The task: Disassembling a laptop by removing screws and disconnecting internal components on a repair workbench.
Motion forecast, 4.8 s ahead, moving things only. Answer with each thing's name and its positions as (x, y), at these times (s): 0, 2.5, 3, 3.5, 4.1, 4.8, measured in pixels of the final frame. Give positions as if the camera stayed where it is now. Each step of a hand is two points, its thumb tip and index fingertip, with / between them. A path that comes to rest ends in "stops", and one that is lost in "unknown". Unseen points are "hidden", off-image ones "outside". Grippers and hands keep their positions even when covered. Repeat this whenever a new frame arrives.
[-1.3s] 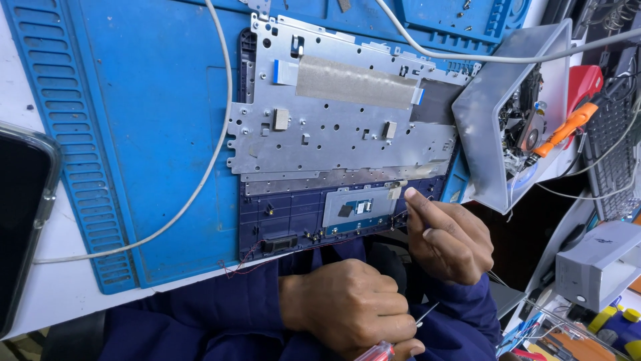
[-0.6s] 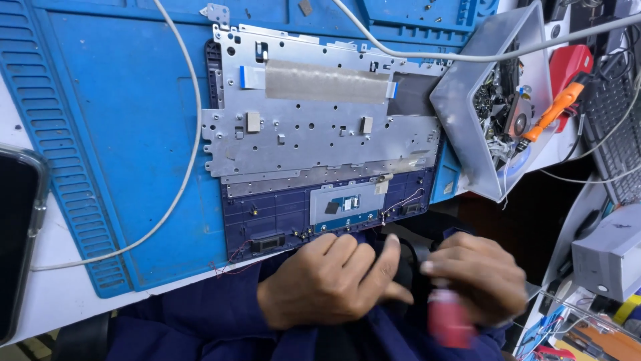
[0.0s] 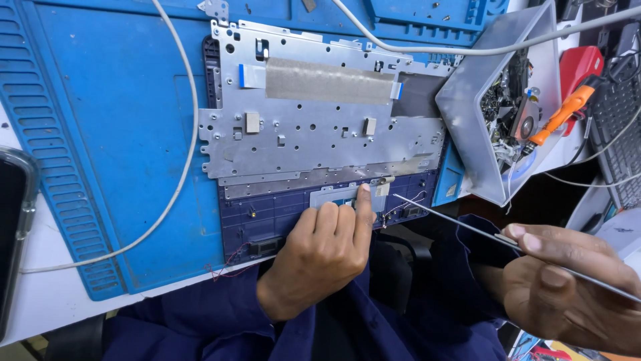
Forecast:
long screwdriver with red handle: (531, 251) (534, 248) (532, 250) (518, 305) (440, 266) (362, 239)
left hand: (365, 205)/(365, 187) (367, 202)/(365, 190) (373, 203)/(371, 189) (432, 281)/(403, 220) (445, 277)/(387, 277) (374, 234)/(335, 249)
right hand: (566, 268)/(629, 274) outside/(621, 249) outside/(630, 299) (563, 342)/(511, 283) (616, 144)/(627, 128) (546, 79)/(541, 76)

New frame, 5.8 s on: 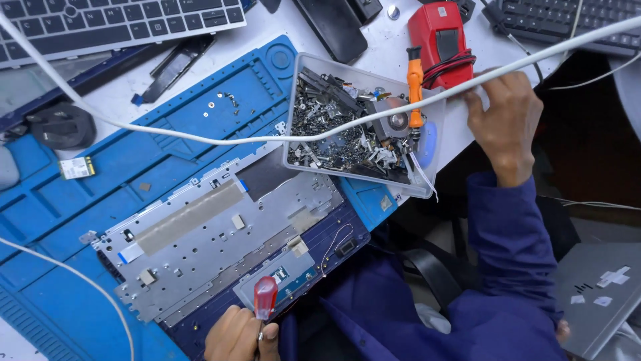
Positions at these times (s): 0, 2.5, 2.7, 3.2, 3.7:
long screwdriver with red handle: (263, 313) hidden hidden hidden (305, 323)
right hand: (467, 97)/(475, 91) (339, 101)/(312, 98) (341, 96)/(312, 96) (339, 99)/(306, 96) (328, 101)/(327, 105)

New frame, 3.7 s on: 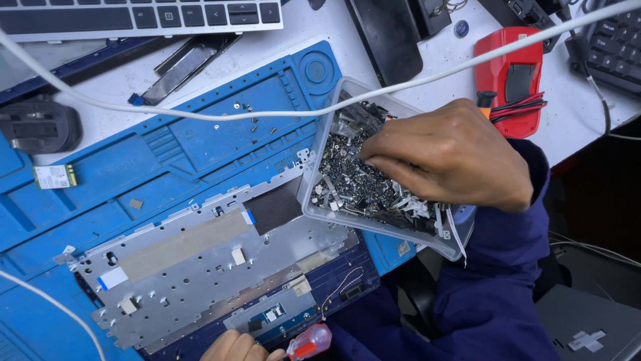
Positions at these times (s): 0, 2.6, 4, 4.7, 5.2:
long screwdriver with red handle: (295, 350) hidden outside outside outside
right hand: (374, 154)/(370, 156) (366, 162)/(363, 167) (353, 142)/(363, 159) (347, 152)/(355, 154) (381, 160)/(376, 161)

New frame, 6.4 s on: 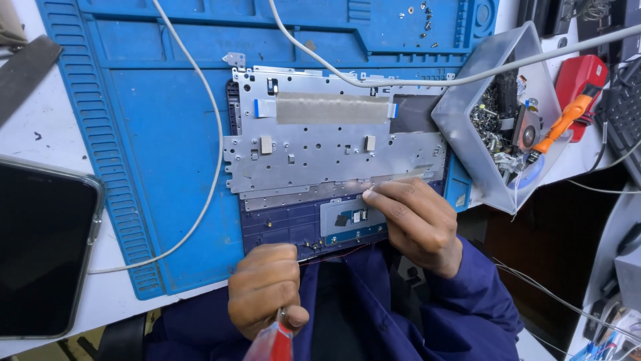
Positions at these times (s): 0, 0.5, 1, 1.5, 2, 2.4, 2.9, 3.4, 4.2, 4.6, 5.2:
long screwdriver with red handle: (277, 331) (281, 332) (292, 331) (295, 332) (296, 334) (305, 336) (497, 324) (516, 267) (497, 252) stops
left hand: (305, 314)/(286, 308) (305, 314)/(288, 308) (304, 314)/(288, 310) (303, 316)/(288, 309) (303, 314)/(287, 308) (306, 315)/(286, 307) (409, 307)/(362, 305) (369, 243)/(355, 217) (363, 230)/(350, 212) stops
right hand: (389, 193)/(368, 195) (369, 198)/(367, 203) (364, 200)/(380, 213) (360, 203)/(375, 216) (360, 203)/(380, 220) (367, 206)/(389, 223) (606, 289)/(450, 311) (608, 328)/(576, 299) (584, 318)/(584, 278) (578, 316)/(596, 290) (586, 305)/(608, 284)

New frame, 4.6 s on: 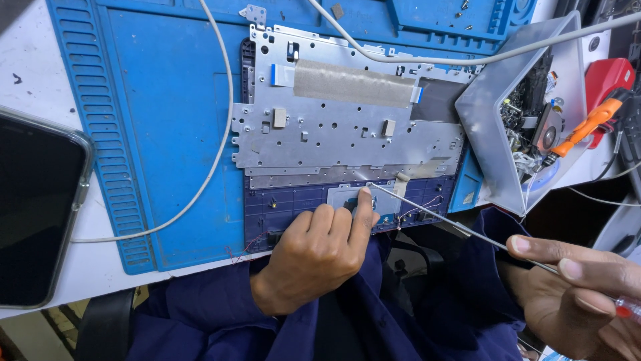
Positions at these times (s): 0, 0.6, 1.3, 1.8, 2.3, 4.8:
long screwdriver with red handle: (516, 253) (517, 251) (517, 237) (525, 243) (543, 265) (553, 289)
left hand: (378, 214)/(364, 195) (380, 213)/(365, 193) (381, 215)/(365, 193) (377, 214)/(366, 198) (366, 212)/(367, 213) (374, 242)/(377, 230)
right hand: (606, 323)/(632, 298) (615, 312)/outside (630, 278)/outside (633, 300)/(628, 304) outside outside

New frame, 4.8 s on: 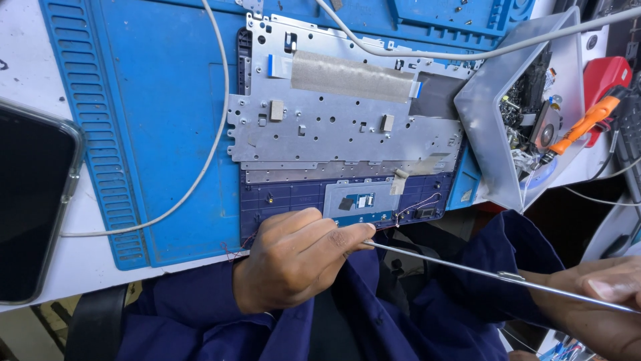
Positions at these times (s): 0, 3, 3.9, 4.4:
long screwdriver with red handle: (546, 288) hidden (583, 175) hidden
clear plastic tub of screws and parts: (522, 109) (522, 109) (522, 109) (550, 110)
right hand: outside/(636, 311) outside (578, 153)/(590, 148) (527, 179)/(544, 191)

